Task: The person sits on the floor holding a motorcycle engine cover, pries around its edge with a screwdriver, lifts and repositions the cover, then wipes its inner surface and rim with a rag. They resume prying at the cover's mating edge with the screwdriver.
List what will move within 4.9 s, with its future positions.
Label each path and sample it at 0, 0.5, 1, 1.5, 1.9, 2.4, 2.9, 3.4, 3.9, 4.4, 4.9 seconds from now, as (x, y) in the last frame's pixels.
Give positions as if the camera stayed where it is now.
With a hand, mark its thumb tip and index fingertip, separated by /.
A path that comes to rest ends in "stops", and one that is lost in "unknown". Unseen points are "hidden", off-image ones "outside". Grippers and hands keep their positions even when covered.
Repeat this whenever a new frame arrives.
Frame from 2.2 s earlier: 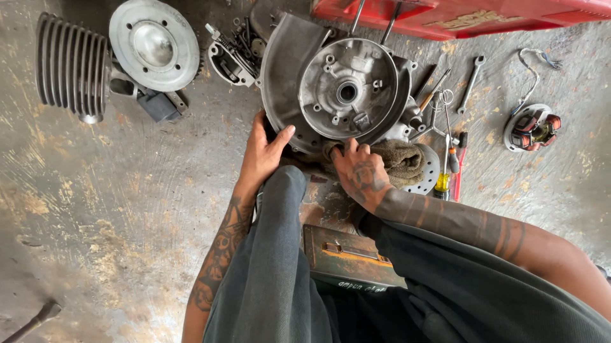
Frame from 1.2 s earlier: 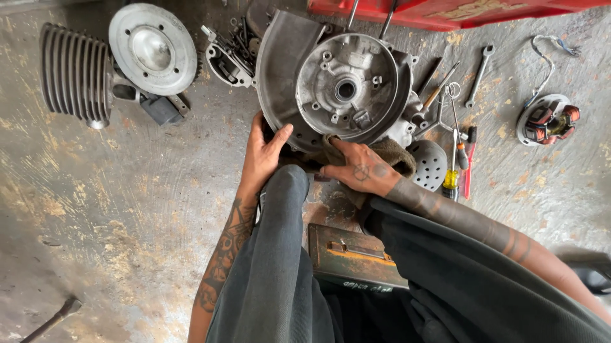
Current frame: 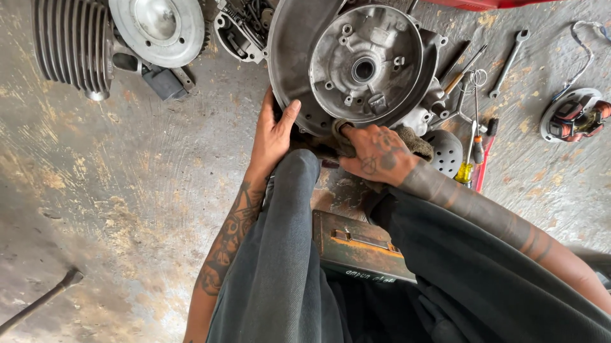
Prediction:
olive-brown rag: (409, 143) (406, 151) (371, 144) (411, 143) (348, 148) (407, 141) (404, 141) (403, 143) (399, 139) (403, 142) (404, 137)
right hand: (339, 160)/(349, 134) (344, 153)/(354, 141) (380, 164)/(364, 132) (358, 144)/(355, 126) (367, 151)/(355, 128) (339, 142)/(343, 127) (345, 160)/(343, 126) (329, 134)/(342, 142) (331, 163)/(337, 130) (335, 156)/(329, 125) (338, 156)/(334, 128)

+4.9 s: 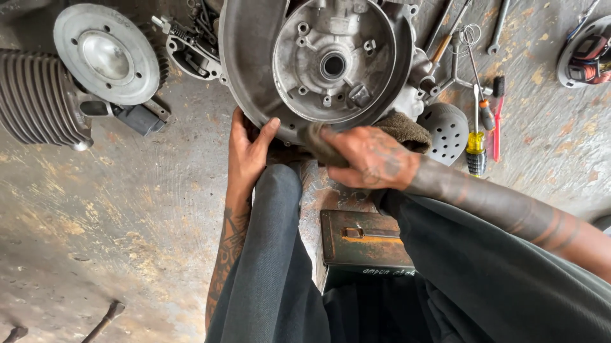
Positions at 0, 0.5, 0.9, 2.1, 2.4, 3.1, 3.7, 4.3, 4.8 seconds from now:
olive-brown rag: (397, 131) (352, 146) (352, 147) (372, 157) (351, 124) (330, 149) (331, 149) (343, 144) (372, 157)
left hand: (279, 118)/(252, 98) (249, 99)/(227, 85) (256, 101)/(241, 79) (258, 104)/(247, 80) (265, 104)/(231, 74) (275, 111)/(235, 77) (298, 133)/(233, 84) (293, 130)/(236, 85) (293, 132)/(237, 88)
right hand: (331, 165)/(322, 135) (323, 87)/(314, 46) (324, 84)/(309, 44) (338, 112)/(317, 93) (340, 141)/(340, 126) (294, 131)/(291, 107) (287, 131)/(288, 107) (321, 145)/(329, 140) (371, 136)/(368, 105)

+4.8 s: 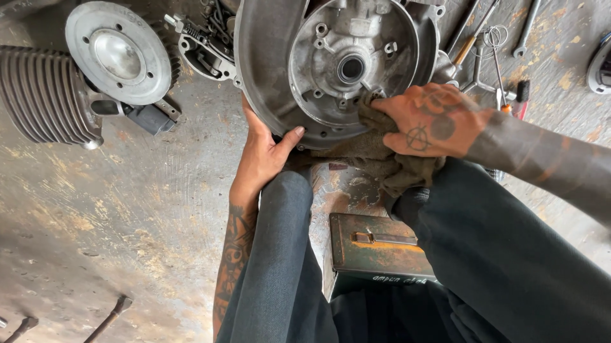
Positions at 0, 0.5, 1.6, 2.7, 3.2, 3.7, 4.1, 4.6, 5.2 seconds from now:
olive-brown rag: (387, 154) (380, 150) (400, 143) (395, 140) (388, 143) (392, 144) (432, 102) (450, 99) (447, 108)
left hand: (304, 130)/(246, 86) (305, 128)/(247, 85) (305, 132)/(251, 84) (306, 129)/(253, 82) (305, 130)/(257, 83) (303, 132)/(259, 82) (310, 131)/(251, 87) stops
right hand: (386, 133)/(382, 100) (381, 149)/(403, 134) (417, 77)/(417, 35) (405, 52)/(401, 6) (385, 51)/(380, 7) (346, 72)/(331, 27) (326, 90)/(310, 67) (346, 122)/(343, 119) (345, 130)/(333, 118)

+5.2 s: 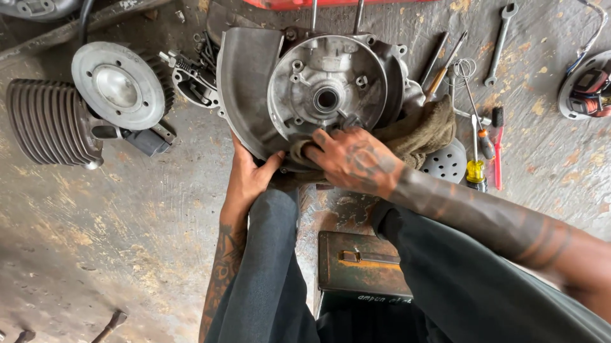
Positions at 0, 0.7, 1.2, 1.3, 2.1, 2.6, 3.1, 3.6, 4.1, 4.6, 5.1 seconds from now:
olive-brown rag: (414, 138) (413, 135) (413, 133) (413, 143) (413, 143) (348, 168) (354, 168) (350, 168) (395, 154) (370, 172) (372, 179)
left hand: (288, 158)/(243, 116) (288, 155)/(242, 113) (290, 155)/(243, 117) (292, 155)/(244, 117) (294, 156)/(246, 115) (294, 157)/(244, 114) (292, 157)/(242, 116) (291, 157)/(242, 116) (286, 157)/(245, 111) (292, 153)/(233, 113) (283, 143)/(237, 108)
right hand: (323, 156)/(313, 144) (322, 172)/(316, 143) (306, 164)/(307, 130) (325, 173)/(327, 144) (336, 170)/(325, 138) (359, 184)/(346, 157) (367, 165)/(353, 144) (358, 167)/(350, 148) (425, 143)/(415, 120) (379, 128)/(377, 102) (374, 147)/(364, 127)

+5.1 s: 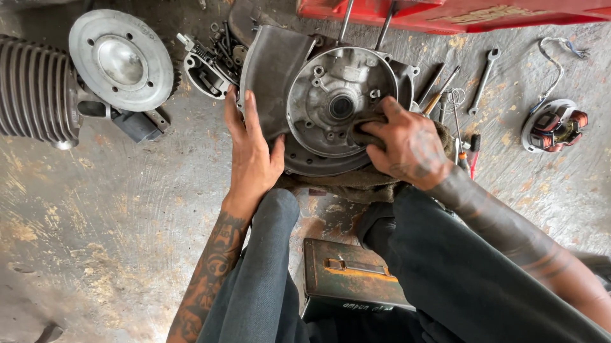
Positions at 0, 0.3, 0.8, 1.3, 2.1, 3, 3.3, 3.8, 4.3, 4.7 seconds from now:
left hand: (284, 135)/(250, 89) (282, 134)/(257, 89) (280, 137)/(256, 91) (280, 137)/(255, 90) (280, 139)/(265, 92) (276, 138)/(263, 91) (278, 133)/(265, 91) (278, 134)/(265, 94) stops
right hand: (376, 148)/(368, 128) (362, 104)/(344, 76) (339, 106)/(328, 71) (337, 108)/(326, 76) (336, 102)/(324, 67) (336, 109)/(327, 74) (361, 140)/(353, 112) (366, 110)/(357, 75) (356, 129)/(344, 98) (340, 96)/(338, 85)

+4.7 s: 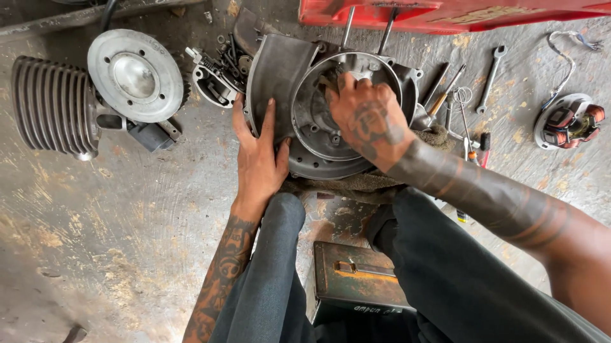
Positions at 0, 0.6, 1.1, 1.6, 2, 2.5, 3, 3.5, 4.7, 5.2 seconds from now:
gray metal engine cover: (333, 108) (333, 107) (335, 107) (334, 105) (334, 107) (334, 105) (333, 105) (332, 102) (340, 96) (335, 102)
olive-brown rag: (374, 182) (381, 178) (383, 178) (425, 152) (379, 181) (370, 183) (373, 172) (431, 150) (411, 166) (392, 168)
left hand: (285, 143)/(271, 101) (285, 142)/(271, 99) (287, 139)/(273, 98) (287, 136)/(273, 97) (288, 137)/(274, 97) (286, 135)/(275, 95) (288, 135)/(269, 93) (285, 134)/(267, 89) (278, 132)/(241, 95) (279, 133)/(239, 96)
right hand: (347, 97)/(345, 86) (353, 98)/(341, 76) (357, 119)/(342, 100) (355, 148)/(345, 141) (386, 151)/(378, 134) (373, 162)/(366, 148) (379, 158)/(376, 137) (378, 171)/(367, 155) (327, 176)/(340, 166) (388, 204)/(379, 168)

